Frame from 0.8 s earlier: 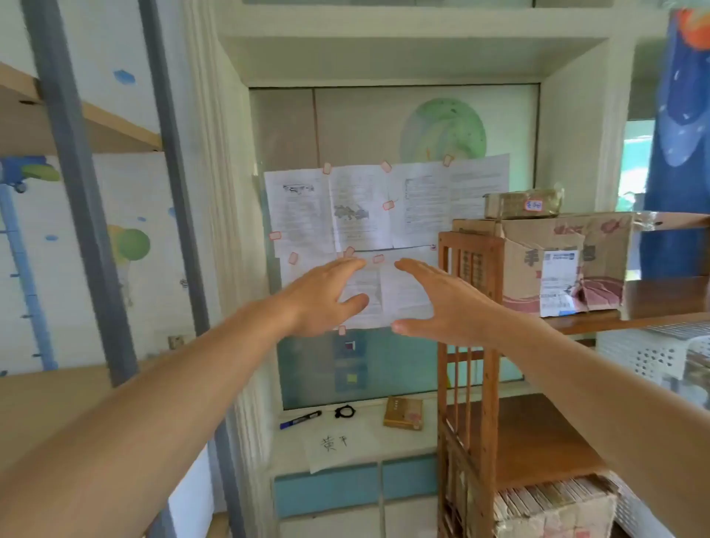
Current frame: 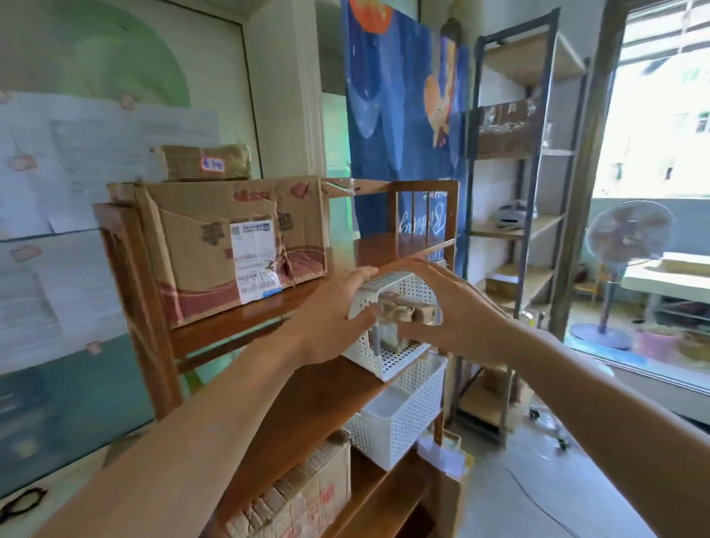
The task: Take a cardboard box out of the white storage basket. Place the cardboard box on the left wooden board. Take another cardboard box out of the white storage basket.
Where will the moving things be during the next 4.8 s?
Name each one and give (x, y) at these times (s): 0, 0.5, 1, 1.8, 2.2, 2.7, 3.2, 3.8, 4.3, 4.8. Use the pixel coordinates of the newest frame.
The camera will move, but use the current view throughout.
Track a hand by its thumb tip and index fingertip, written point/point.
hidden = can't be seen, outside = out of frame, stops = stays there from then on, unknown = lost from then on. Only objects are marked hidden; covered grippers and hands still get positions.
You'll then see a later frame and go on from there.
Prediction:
flat cardboard box with red-printed tape: (408, 310) (425, 295) (435, 301) (321, 383) outside outside hidden hidden hidden hidden
left hand: (381, 301)/(376, 264) (433, 298)/(429, 286) (420, 295)/(409, 282) (282, 396)/(247, 389) outside unknown
right hand: (395, 325)/(399, 259) (431, 307)/(431, 284) (446, 304)/(447, 288) (406, 351)/(379, 355) (181, 525)/(164, 479) outside unknown

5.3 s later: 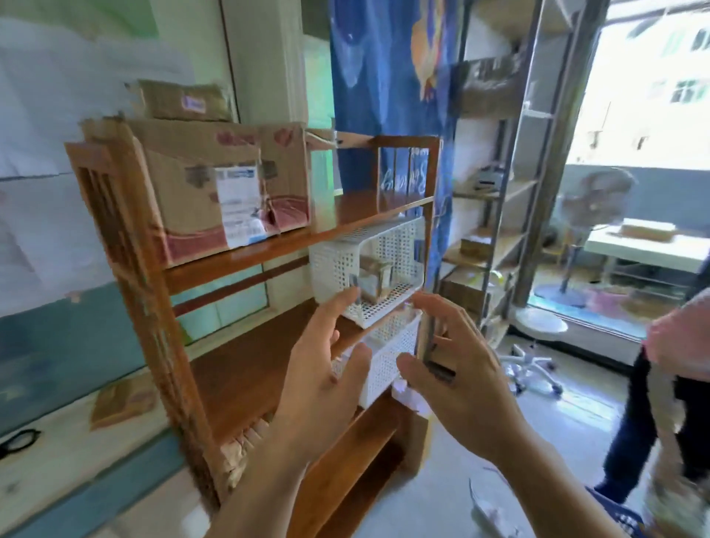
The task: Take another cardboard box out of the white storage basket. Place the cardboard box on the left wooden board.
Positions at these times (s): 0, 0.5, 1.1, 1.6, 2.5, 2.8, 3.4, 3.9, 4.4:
worn cardboard box with clear tape: (374, 278) (374, 278) (410, 274) (390, 328) hidden hidden hidden hidden hidden
left hand: (368, 334)/(359, 284) (391, 267)/(387, 246) (395, 252)/(388, 238) (362, 304)/(342, 277) unknown
right hand: (400, 358)/(412, 295) (385, 271)/(393, 256) (411, 257)/(421, 248) (418, 335)/(423, 270) unknown

